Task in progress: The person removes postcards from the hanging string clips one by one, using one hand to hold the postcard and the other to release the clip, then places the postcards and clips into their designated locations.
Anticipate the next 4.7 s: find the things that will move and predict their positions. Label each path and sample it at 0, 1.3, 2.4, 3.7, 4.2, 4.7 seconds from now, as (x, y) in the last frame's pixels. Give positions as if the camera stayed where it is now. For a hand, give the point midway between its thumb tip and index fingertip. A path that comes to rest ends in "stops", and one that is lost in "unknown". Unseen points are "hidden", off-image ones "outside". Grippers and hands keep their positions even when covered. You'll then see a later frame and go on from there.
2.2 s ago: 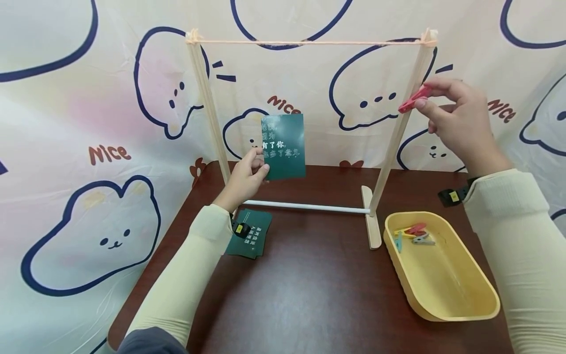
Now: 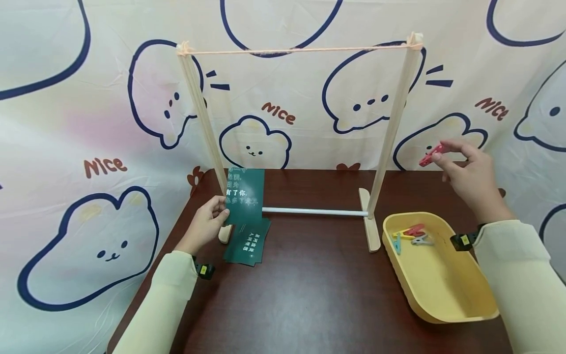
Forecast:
green postcard with white text: (245, 196) (242, 225) (249, 233) stops
red clothespin: (432, 155) (434, 182) (416, 223) (416, 242) (416, 252) (411, 254)
left hand: (224, 205) (220, 231) (227, 237) stops
right hand: (430, 149) (433, 177) (411, 214) (407, 234) (405, 242) (402, 245)

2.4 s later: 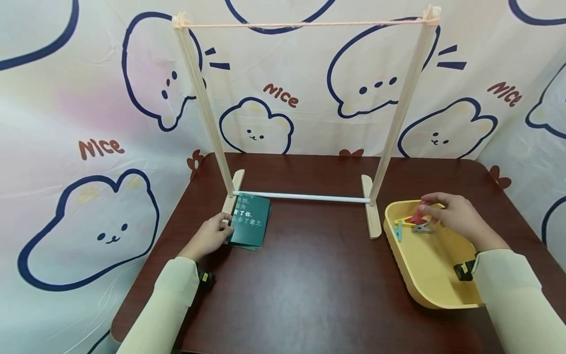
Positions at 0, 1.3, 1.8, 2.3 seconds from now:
red clothespin: (419, 212) (418, 231) (418, 241) (413, 243)
right hand: (415, 203) (409, 223) (407, 231) (404, 235)

